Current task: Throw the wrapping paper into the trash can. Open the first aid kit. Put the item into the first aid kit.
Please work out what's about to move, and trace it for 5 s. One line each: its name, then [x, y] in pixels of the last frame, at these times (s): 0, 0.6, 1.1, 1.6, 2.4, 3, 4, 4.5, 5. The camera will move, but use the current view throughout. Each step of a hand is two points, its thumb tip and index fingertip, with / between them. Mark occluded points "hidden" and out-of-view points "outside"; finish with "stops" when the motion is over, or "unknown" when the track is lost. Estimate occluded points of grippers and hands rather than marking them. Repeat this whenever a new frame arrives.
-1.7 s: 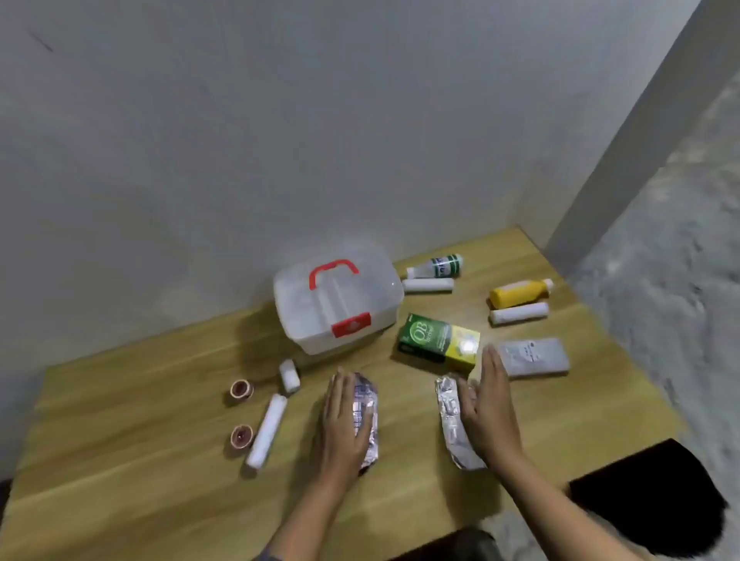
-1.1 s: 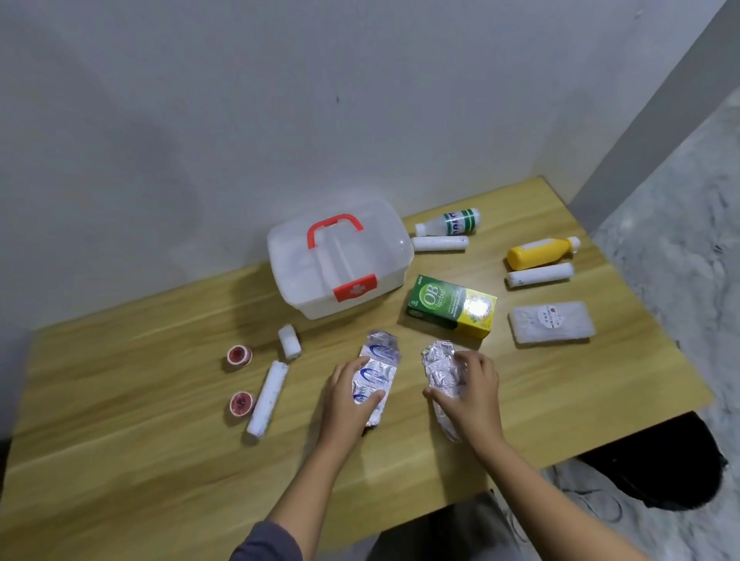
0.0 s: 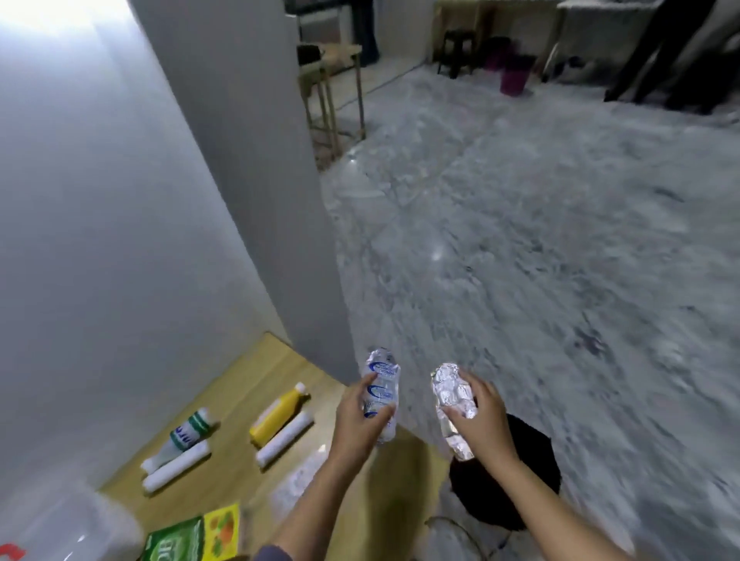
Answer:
foil wrapper with blue print: [380, 393] [512, 417] hidden hidden hidden hidden hidden hidden hidden
crumpled silver foil wrapper: [453, 408] [555, 449] hidden hidden hidden hidden hidden hidden hidden
translucent first aid kit with red handle: [55, 552] [55, 552] [55, 552] [55, 552] [55, 552] outside outside outside outside
left hand: [388, 413]/[376, 380] [514, 432]/[509, 411] [509, 393]/[489, 368] [359, 372]/[340, 332] outside outside outside outside outside
right hand: [444, 416]/[454, 380] [554, 454]/[565, 437] [541, 418]/[566, 405] [401, 370]/[418, 328] outside outside outside outside/[5, 435] [145, 558]/[154, 500]

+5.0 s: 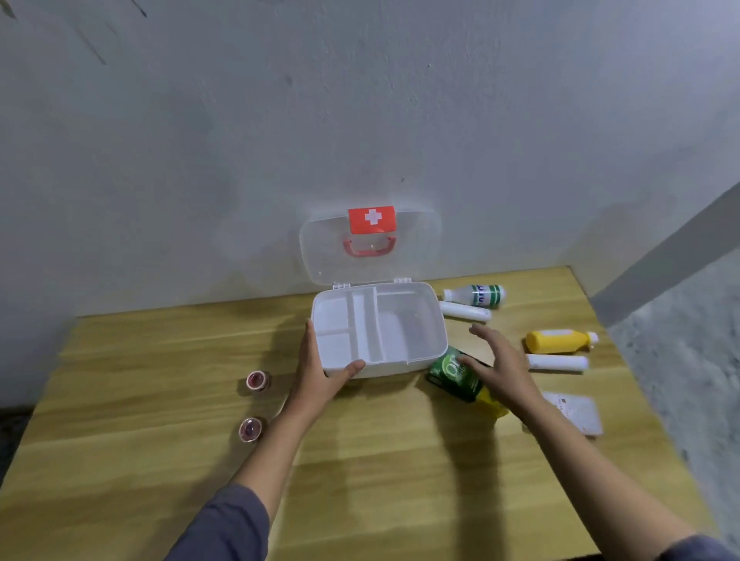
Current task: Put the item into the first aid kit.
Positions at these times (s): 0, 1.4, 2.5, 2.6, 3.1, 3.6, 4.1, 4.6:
green and yellow medicine box: [467, 382] [399, 309] [392, 318] [393, 319] [390, 325] [395, 332] stops
flat white gauze packet: [575, 414] [575, 414] [575, 414] [575, 414] [575, 414] [558, 411] [500, 385] [406, 318]
right hand: [456, 356]/[469, 325] [406, 326]/[403, 277] [396, 331]/[391, 316] [395, 324]/[396, 306] [390, 322]/[400, 299] [519, 426]/[534, 385] [479, 390]/[501, 358] [391, 333]/[399, 296]

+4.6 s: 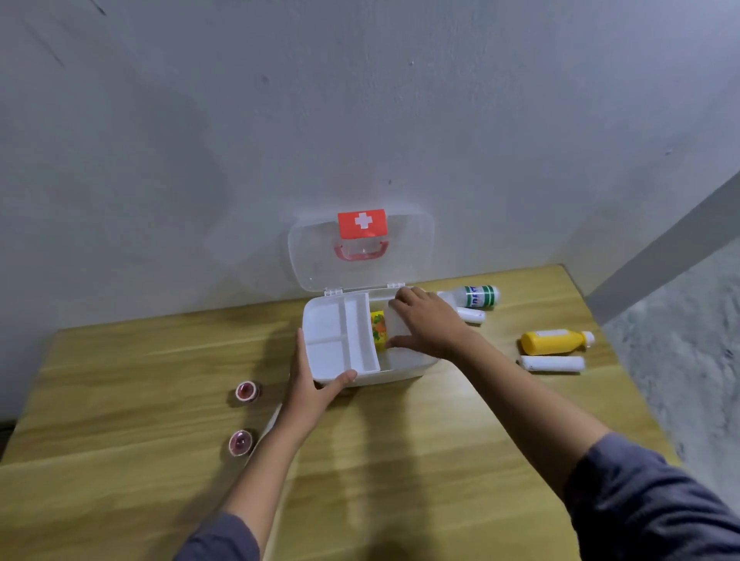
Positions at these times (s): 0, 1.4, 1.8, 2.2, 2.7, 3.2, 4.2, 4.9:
flat white gauze packet: [399, 323] [385, 323] stops
white bottle with green label: [472, 297] [472, 297] [472, 297] [472, 297] [461, 290] [468, 280] [389, 352] [389, 352]
yellow bottle with white cap: [555, 341] [555, 341] [555, 341] [555, 341] [555, 341] [555, 341] [555, 341] [521, 316]
right hand: [384, 339]/[391, 301] [389, 330]/[402, 303] [371, 328]/[389, 301] [437, 286]/[440, 270] [456, 297]/[456, 281] [460, 281]/[465, 272] [495, 331]/[503, 309] [514, 325]/[522, 304]

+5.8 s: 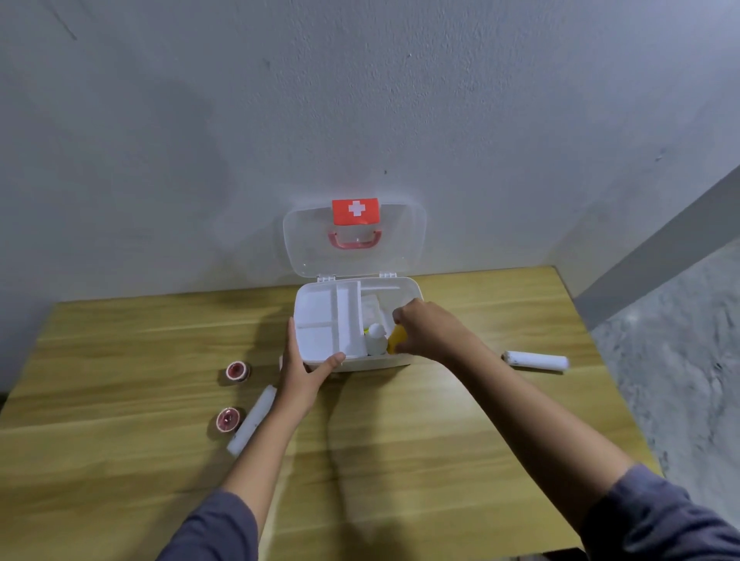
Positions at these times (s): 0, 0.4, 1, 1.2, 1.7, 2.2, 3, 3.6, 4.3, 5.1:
long white bandage roll: [535, 361] [535, 361] [537, 360] [532, 348] [431, 316] [442, 280] [412, 319] stops
long white bandage roll: [450, 312] [450, 312] [450, 312] [450, 312] [439, 322] [423, 317] [399, 311] stops
long white bandage roll: [252, 420] [252, 420] [252, 420] [252, 420] [252, 420] [252, 420] [252, 420] [252, 420] [265, 371] [271, 334]
left hand: [348, 352]/[295, 315] [344, 354]/[295, 315] [346, 351]/[297, 315] [347, 352]/[295, 316] [346, 353]/[293, 318] [350, 352]/[295, 316] [341, 353]/[291, 317] [323, 356]/[274, 328] [266, 387]/[251, 360] [286, 339]/[258, 321]
right hand: [402, 343]/[409, 332] [399, 342]/[394, 322] [519, 358]/[562, 360] [500, 339]/[545, 341] [424, 334]/[433, 308] [424, 299]/[438, 267] [401, 311]/[394, 297] [422, 308]/[421, 286] stops

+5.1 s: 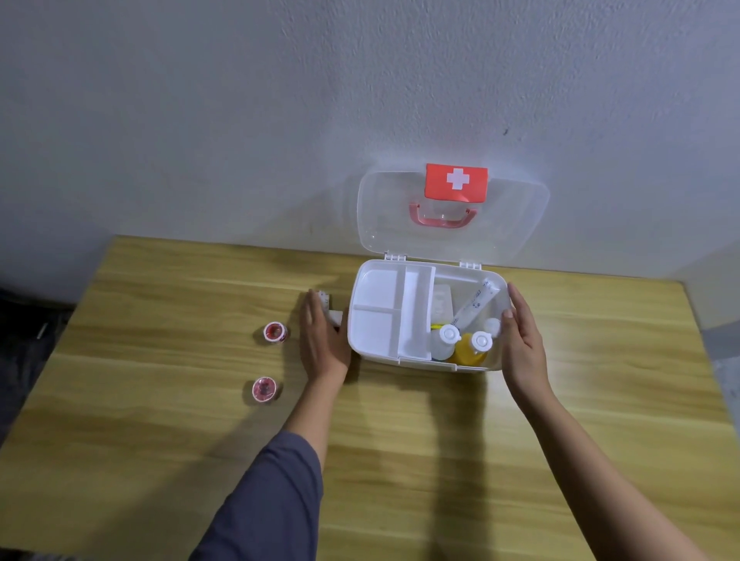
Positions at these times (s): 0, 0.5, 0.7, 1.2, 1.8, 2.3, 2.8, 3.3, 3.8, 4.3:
long white bandage roll: [321, 307] [312, 313] [320, 317] [316, 319] [321, 319] [311, 312] [354, 308] [424, 291] [433, 296] [420, 307]
small white gauze roll: [335, 317] [334, 329] [340, 332] [335, 329] [337, 328] [326, 308] [377, 328] stops
left hand: [337, 316]/[310, 290] [337, 321]/[328, 299] [349, 331]/[342, 308] [342, 331]/[323, 313] [343, 332]/[331, 313] [331, 309]/[310, 288] [383, 328]/[359, 285] [422, 289]/[419, 258] [424, 284]/[417, 255] [285, 377]/[245, 362]

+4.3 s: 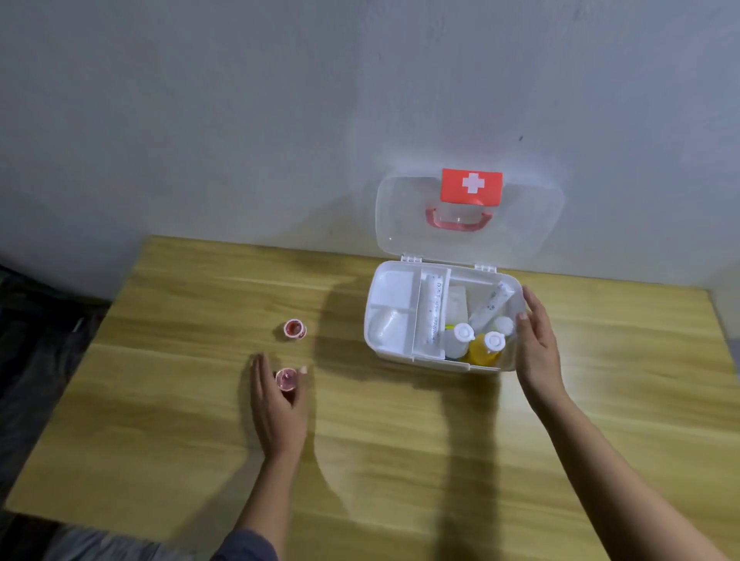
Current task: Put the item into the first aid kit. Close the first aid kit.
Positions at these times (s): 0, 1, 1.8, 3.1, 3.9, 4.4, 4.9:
small red and white tape roll: [294, 329] [415, 280] [410, 276] stops
small red and white tape roll: [286, 379] [401, 292] [388, 291] stops
left hand: [303, 372]/[265, 356] [420, 290]/[421, 265] [391, 298]/[387, 289] [417, 361]/[368, 293] [422, 356]/[384, 296] [415, 358]/[379, 294] [414, 357]/[369, 293]
right hand: [521, 314]/[522, 287] [521, 311]/[521, 287] [522, 312]/[522, 287] [476, 219]/[488, 179] [467, 335]/[466, 319] [452, 384]/[454, 363] [447, 357]/[466, 314]

